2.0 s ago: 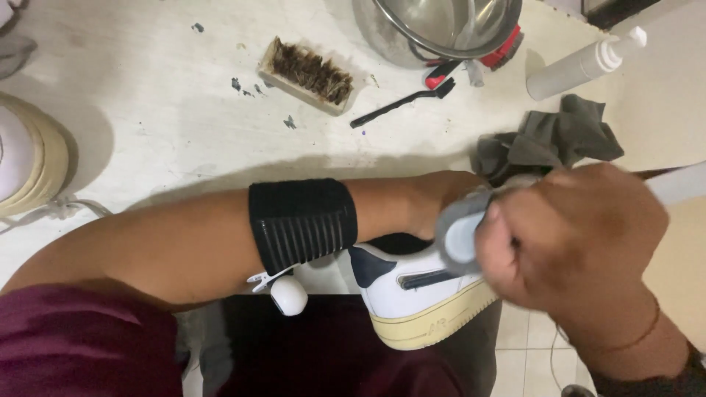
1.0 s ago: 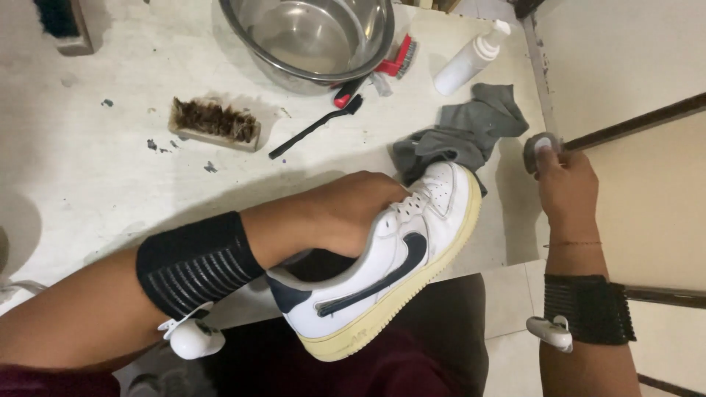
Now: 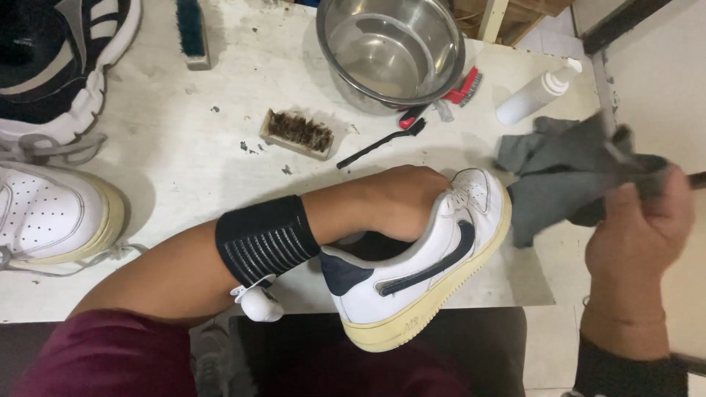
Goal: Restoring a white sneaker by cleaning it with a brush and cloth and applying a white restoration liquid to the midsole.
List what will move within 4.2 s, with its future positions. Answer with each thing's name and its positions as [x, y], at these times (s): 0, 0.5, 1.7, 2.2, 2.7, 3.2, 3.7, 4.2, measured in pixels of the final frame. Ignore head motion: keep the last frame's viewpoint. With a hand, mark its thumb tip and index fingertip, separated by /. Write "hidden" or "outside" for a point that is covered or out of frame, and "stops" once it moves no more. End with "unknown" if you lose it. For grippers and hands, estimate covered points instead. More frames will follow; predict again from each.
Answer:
white sneaker with navy swoosh: [425, 262] [405, 285] [427, 283] [423, 284] [426, 268] [432, 275] [430, 294] [420, 286]
gray cloth: [576, 179] [464, 197] [504, 181] [507, 226] [489, 198] [502, 207] [484, 184] [557, 164]
left hand: [453, 227]/[423, 227] [451, 213]/[440, 218] [471, 234]/[449, 236] [465, 216]/[446, 228] [463, 194]/[458, 221] [469, 219]/[463, 232] [475, 236]/[456, 244] [468, 238]/[449, 243]
right hand: [623, 186]/[631, 173] [441, 263]/[422, 245] [548, 181]/[540, 177] [430, 227]/[417, 217] [485, 258]/[468, 253] [532, 217]/[526, 199] [495, 182]/[488, 184] [447, 275]/[451, 184]

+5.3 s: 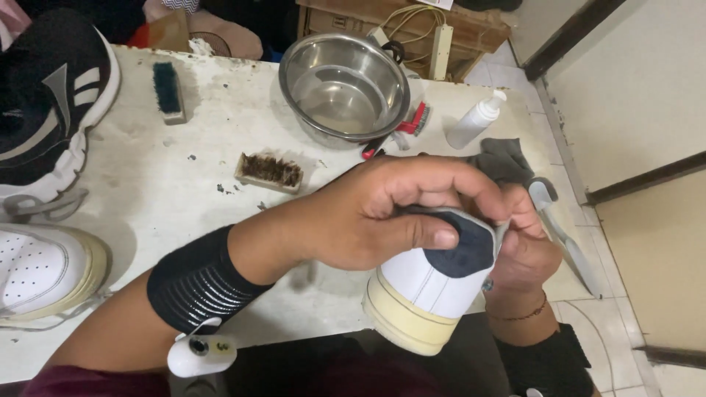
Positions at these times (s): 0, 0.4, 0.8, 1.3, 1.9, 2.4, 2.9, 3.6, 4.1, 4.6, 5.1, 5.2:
white sneaker with navy swoosh: [432, 270] [455, 271] [464, 275] [469, 286] [458, 273] [446, 316] [445, 324] [449, 334] [445, 330] [435, 329] [434, 347] [432, 345]
gray long-handled scrubbing brush: [558, 229] [558, 229] [558, 229] [558, 229] [558, 229] [572, 183] [552, 325] [572, 298] [583, 302] [567, 311] [591, 224] [625, 172]
left hand: [453, 234]/[500, 214] [476, 227]/[494, 209] [483, 226]/[485, 206] [485, 229]/[486, 218] [466, 203]/[471, 185] [481, 232]/[493, 235] [479, 229]/[486, 235] [492, 250]/[509, 251] [484, 243]/[505, 248] [476, 235]/[500, 238] [478, 251]/[507, 249] [475, 252]/[500, 245]
right hand: [505, 237]/[495, 222] [531, 313]/[523, 230] [533, 321]/[506, 277] [538, 334]/[502, 279] [555, 214]/[569, 201] [568, 210]/[592, 174] [563, 321]/[554, 311] [561, 299]/[529, 298] [556, 282]/[531, 286] [537, 278]/[534, 275] [588, 214]/[564, 208] [623, 190]/[606, 153]

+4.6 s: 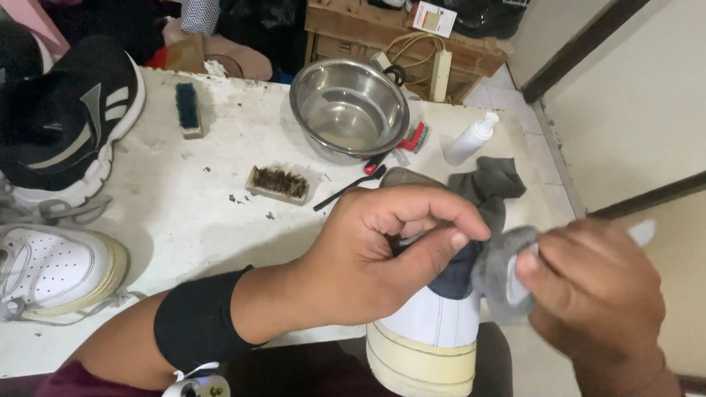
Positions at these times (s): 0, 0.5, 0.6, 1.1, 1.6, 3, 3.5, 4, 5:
white sneaker with navy swoosh: [430, 318] [429, 334] [427, 331] [427, 311] [429, 294] [404, 315] [415, 290] [422, 267] [408, 253]
gray long-handled scrubbing brush: [516, 273] [535, 223] [585, 190] [532, 228] [554, 256] stops
gray cloth: [483, 207] [483, 207] [483, 207] [483, 207] [483, 207] [464, 295] [547, 260] [611, 233] [476, 209]
left hand: [465, 238]/[484, 241] [467, 252]/[491, 250] [464, 252]/[485, 247] [454, 228]/[470, 224] [447, 217]/[460, 212] [452, 239]/[463, 236] [441, 225]/[449, 222] [408, 196]/[411, 194] [386, 177]/[388, 178]
right hand: [524, 285]/[521, 282] [571, 230]/[550, 224] [607, 210]/[590, 177] [542, 247]/[537, 219] [497, 244]/[507, 215] [457, 357]/[452, 343] unknown

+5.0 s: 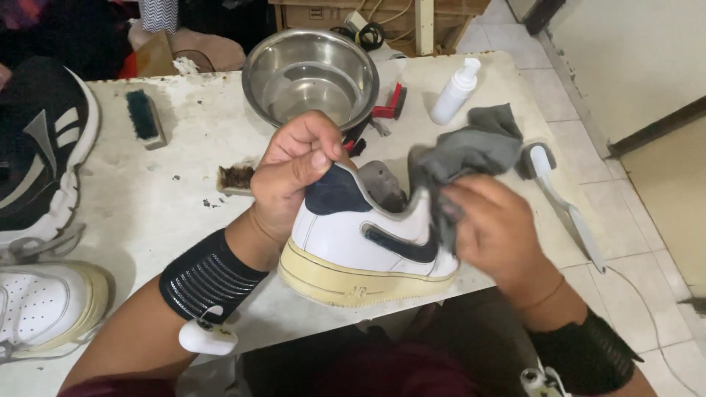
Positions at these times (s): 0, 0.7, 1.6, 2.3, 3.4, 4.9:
white sneaker with navy swoosh: [370, 237] [396, 234] [401, 255] [403, 264] [404, 260] [402, 257]
gray cloth: [461, 165] [494, 184] stops
left hand: [328, 157]/[335, 156] [330, 178]/[349, 199] [364, 260]/[367, 265] [355, 273]/[366, 278] [394, 219]/[375, 248] [404, 263]/[384, 252]
right hand: [472, 205]/[446, 192] [440, 268]/[448, 205] [450, 251]/[441, 215] [446, 253]/[445, 218] [453, 269]/[445, 216] [455, 275]/[442, 251]

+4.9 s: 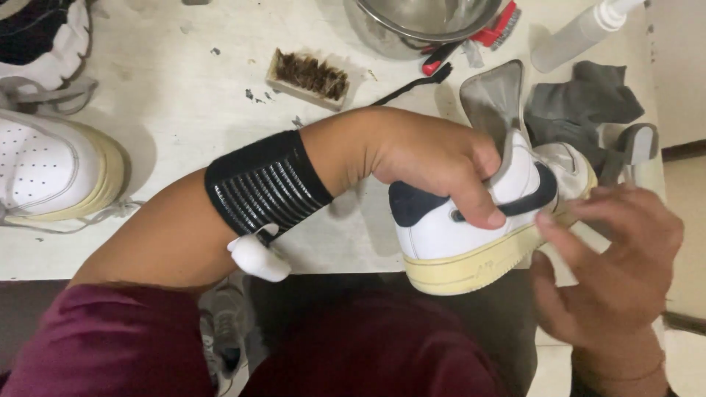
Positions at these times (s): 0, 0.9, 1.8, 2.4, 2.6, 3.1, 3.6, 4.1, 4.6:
white sneaker with navy swoosh: [496, 215] [603, 254] [623, 179] [637, 191] [614, 196] [463, 226] [461, 226] [453, 246] [479, 246]
gray long-handled scrubbing brush: [640, 149] [640, 149] [640, 149] [640, 149] [658, 162] [653, 156] [650, 214] [631, 206] [634, 212]
left hand: [500, 223]/[471, 204] [673, 162]/[671, 188] [659, 175]/[567, 186] [618, 207]/[584, 192] [592, 213]/[573, 202] [503, 215]/[488, 203] [519, 222]/[500, 184] [510, 242]/[501, 224] [552, 220]/[550, 223]
right hand: [541, 250]/[541, 220] [514, 289]/outside [575, 214]/[701, 100] outside [655, 166]/[674, 157] [640, 162]/[642, 154] [633, 209]/[609, 225] [660, 189]/[639, 225] [656, 185]/[629, 226]

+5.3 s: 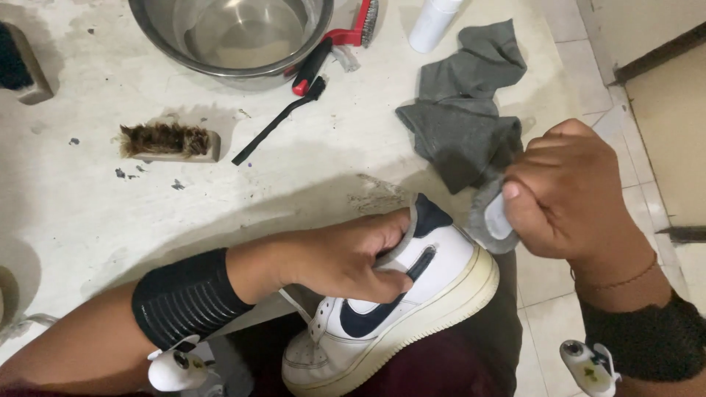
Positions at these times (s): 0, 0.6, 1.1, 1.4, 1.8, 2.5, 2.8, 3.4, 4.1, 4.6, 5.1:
white sneaker with navy swoosh: [388, 303] [385, 310] [387, 309] [380, 318] [383, 303] stops
gray long-handled scrubbing brush: [499, 215] [465, 217] [466, 227] [448, 282] [459, 223] [426, 204] [428, 221] [432, 236] [448, 251] [461, 238] [430, 230]
left hand: [406, 283]/[418, 267] [409, 285]/[418, 265] [410, 283]/[431, 256] [416, 279]/[424, 257] [413, 269]/[416, 249] [419, 273]/[448, 228] [418, 272]/[446, 241] [421, 277]/[447, 245] [423, 268]/[416, 252] [415, 266]/[429, 251] [419, 273]/[450, 237]
right hand: [509, 181]/[540, 209] [489, 206]/[514, 228] [493, 217]/[520, 242] [476, 242]/[504, 260] [497, 212]/[510, 239] [471, 179]/[505, 214] [472, 183]/[508, 216] [469, 190]/[502, 222] [481, 231]/[508, 254] [489, 217]/[516, 240] [468, 191]/[502, 224]

